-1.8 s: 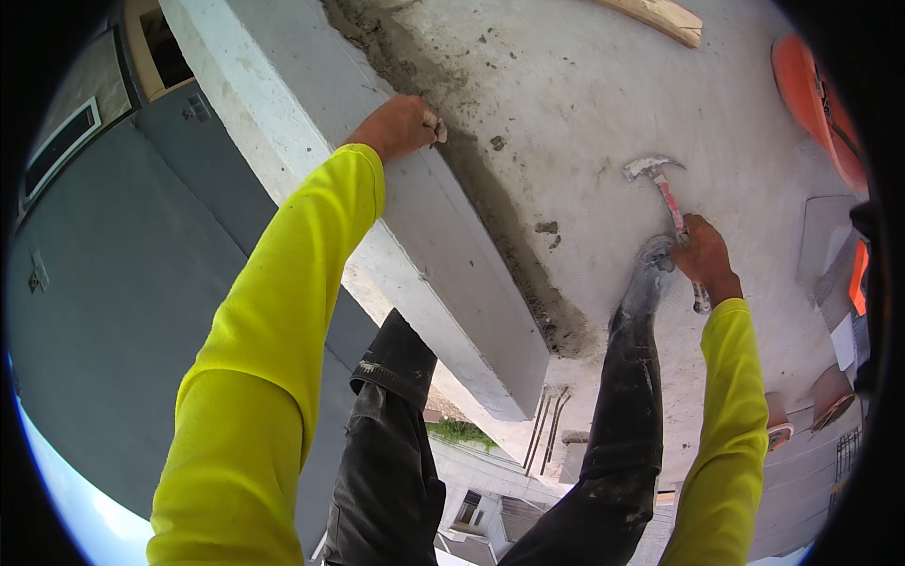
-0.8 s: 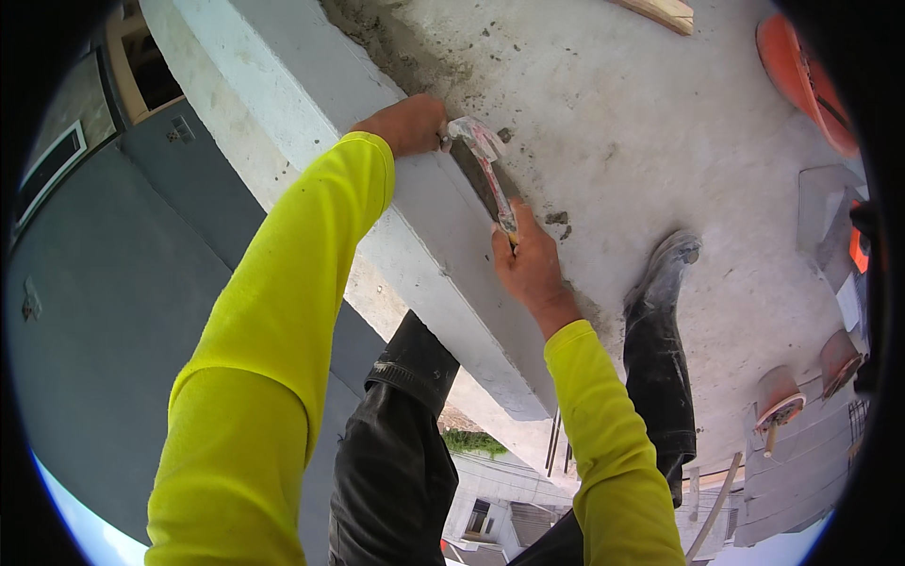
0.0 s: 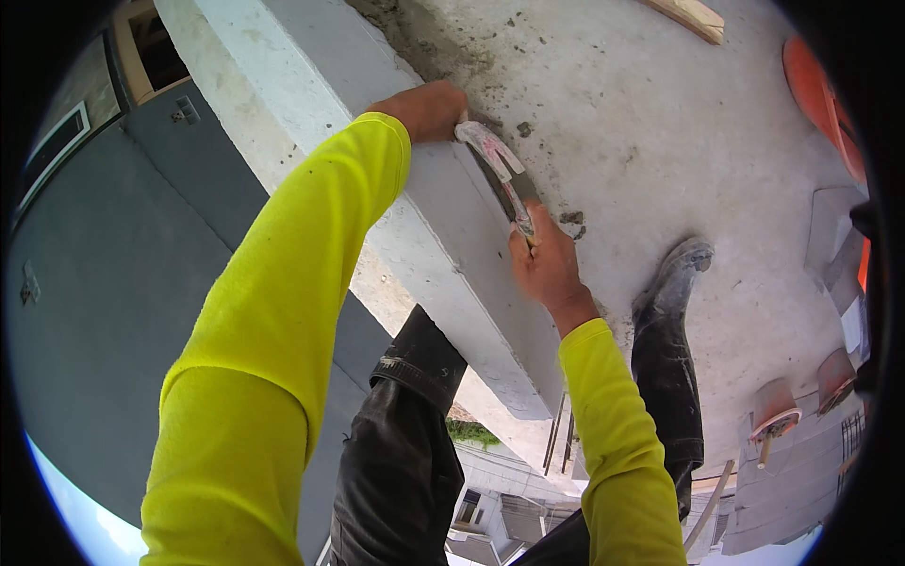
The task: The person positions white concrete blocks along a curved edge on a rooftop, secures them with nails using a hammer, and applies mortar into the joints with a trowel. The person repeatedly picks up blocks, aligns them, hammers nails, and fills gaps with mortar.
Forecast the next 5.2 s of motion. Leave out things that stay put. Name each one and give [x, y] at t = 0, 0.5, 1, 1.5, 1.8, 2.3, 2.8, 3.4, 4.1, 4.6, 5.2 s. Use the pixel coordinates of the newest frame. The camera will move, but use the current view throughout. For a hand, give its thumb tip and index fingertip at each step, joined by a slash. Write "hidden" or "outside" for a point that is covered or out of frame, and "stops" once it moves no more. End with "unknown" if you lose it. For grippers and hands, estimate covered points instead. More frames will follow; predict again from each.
claw hammer with red and yellow handle: [515, 201] [543, 204] [540, 205] [546, 194] [537, 196] [521, 191] [544, 197] [540, 189] [575, 182] [517, 186] [571, 192]
left hand: [452, 133]/[457, 130] [454, 103]/[474, 94] [340, 153]/[315, 149] [337, 155]/[314, 149] stops
right hand: [516, 231]/[525, 202] [536, 234]/[546, 206] [527, 245]/[535, 225] [531, 229]/[543, 207] [517, 225]/[532, 202] [516, 218]/[530, 198] [522, 212]/[530, 194] [521, 208]/[530, 192] [539, 207]/[549, 196] [527, 206]/[533, 191] [524, 201]/[533, 187]

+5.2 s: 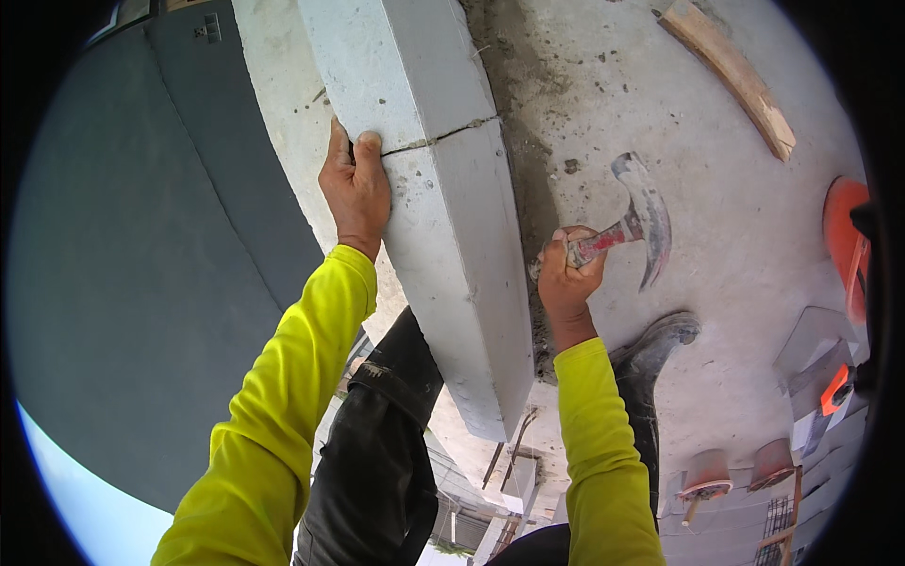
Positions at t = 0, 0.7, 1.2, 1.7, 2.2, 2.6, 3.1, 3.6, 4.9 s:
claw hammer with red and yellow handle: [597, 243] [602, 245] [561, 225] [642, 247] [577, 222] [594, 228] [515, 213] [581, 316] [818, 381]
left hand: [368, 133]/[345, 109] [368, 134]/[342, 112] [367, 135]/[339, 114] [383, 136]/[351, 120] [413, 139]/[396, 130] [429, 143]/[399, 138] [481, 108]/[507, 134] [592, 218]/[597, 252] [805, 460]/[828, 417]
right hand: [547, 236]/[560, 226] [551, 239]/[563, 228] [540, 244]/[549, 231] [613, 276]/[624, 281] [552, 246]/[561, 250] [563, 263]/[573, 262] [634, 320]/[664, 222] [850, 245]/[846, 243] unknown

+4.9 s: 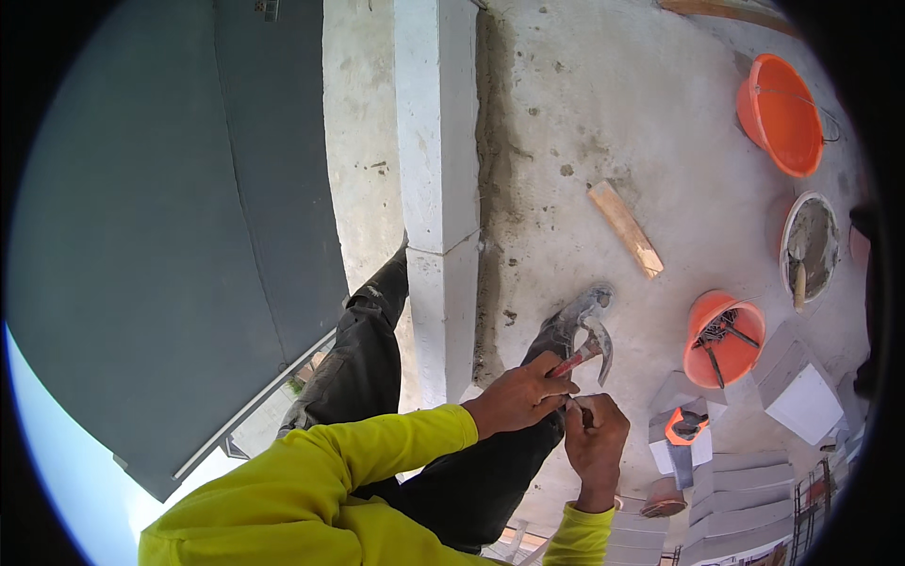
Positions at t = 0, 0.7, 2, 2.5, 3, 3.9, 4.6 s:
claw hammer with red and yellow handle: [560, 371] [477, 313] hidden hidden hidden hidden hidden
metal nail: [575, 405] [403, 256] [126, 147] hidden hidden hidden outside
left hand: [556, 398]/[570, 387] [405, 259]/[417, 256] [124, 151]/[129, 146] unknown
right hand: [575, 408]/[581, 409] [440, 373]/[462, 352] unknown

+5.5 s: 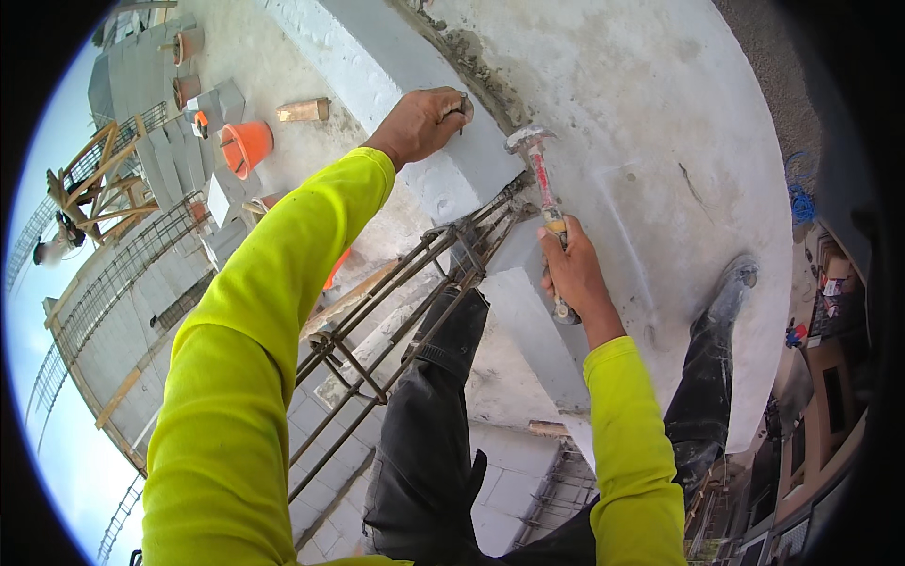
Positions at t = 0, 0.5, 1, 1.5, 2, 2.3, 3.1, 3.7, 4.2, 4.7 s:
claw hammer with red and yellow handle: [549, 205] [577, 206] [568, 181] [569, 180] [569, 181] [572, 178] [566, 184] [571, 183] [558, 182] [579, 182]
metal nail: [462, 112] [506, 114] [507, 118] [505, 121] [507, 121] [507, 122] [503, 120] [501, 130] stops
left hand: [463, 117]/[461, 117] [499, 120]/[506, 121] [500, 125]/[503, 124] [503, 129]/[505, 121] [499, 130]/[502, 125] [499, 130]/[504, 124] [488, 108]/[501, 106] [414, 144]/[406, 160] [412, 154]/[415, 170] [413, 154]/[416, 168]
right hand: [539, 234]/[546, 233] [568, 234]/[579, 223] [556, 207]/[571, 195] stops

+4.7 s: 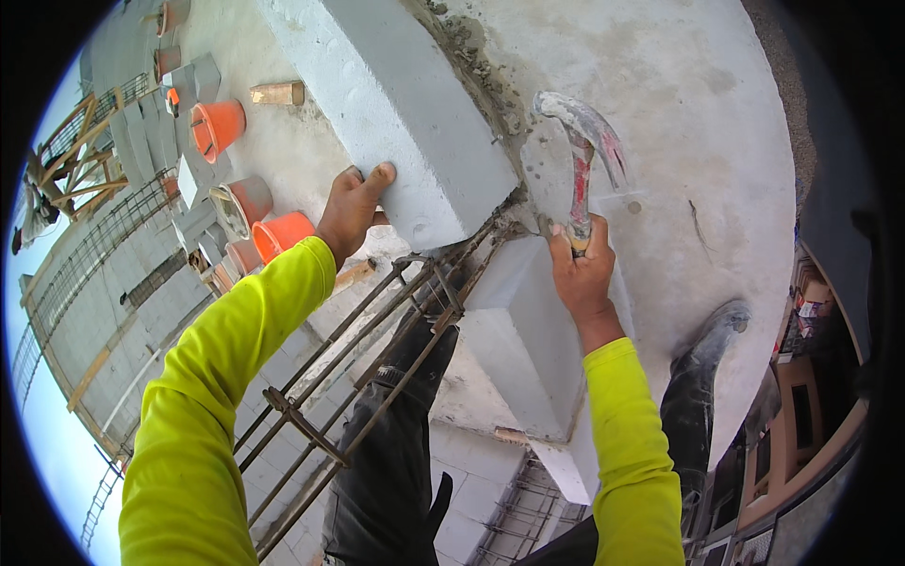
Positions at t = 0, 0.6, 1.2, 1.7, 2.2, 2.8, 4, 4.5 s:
claw hammer with red and yellow handle: [580, 209] [598, 216] [554, 200] [610, 208] [558, 195] [553, 206] [586, 204] [565, 199]
left hand: [391, 161]/[394, 174] [378, 150]/[317, 110] [367, 154]/[338, 82] [361, 153]/[337, 82] [362, 151]/[320, 131] [367, 150]/[383, 175] stops
right hand: [554, 230]/[567, 222] [579, 243]/[589, 233] [554, 223]/[563, 215] [561, 219]/[573, 210] [559, 219]/[566, 212] [556, 225]/[564, 218] [554, 218]/[564, 214] [550, 220]/[560, 215]

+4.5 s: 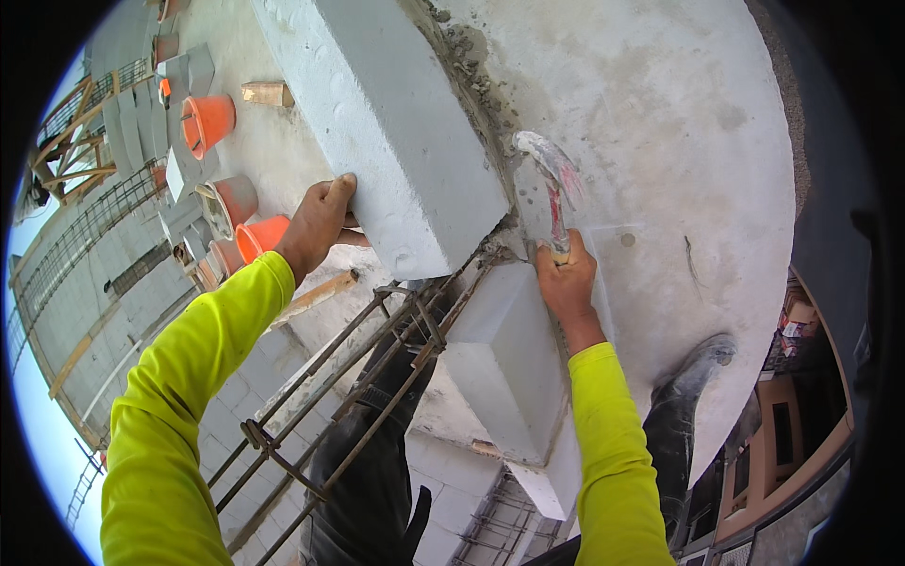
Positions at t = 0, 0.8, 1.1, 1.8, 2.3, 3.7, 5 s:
claw hammer with red and yellow handle: [557, 226] [557, 219] [623, 250] [696, 530] outside [152, 489] [83, 179]
left hand: [352, 170]/[370, 197] [358, 170]/[375, 195] [370, 172]/[364, 187] [693, 559]/[707, 493] [366, 540]/[363, 505] [365, 484]/[372, 475] [126, 265]/[136, 257]
right hand: [540, 247]/[551, 243] [533, 245]/[543, 235] [596, 292]/[607, 294] [653, 555]/[666, 547] outside [152, 483]/[163, 485] [77, 163]/[98, 176]

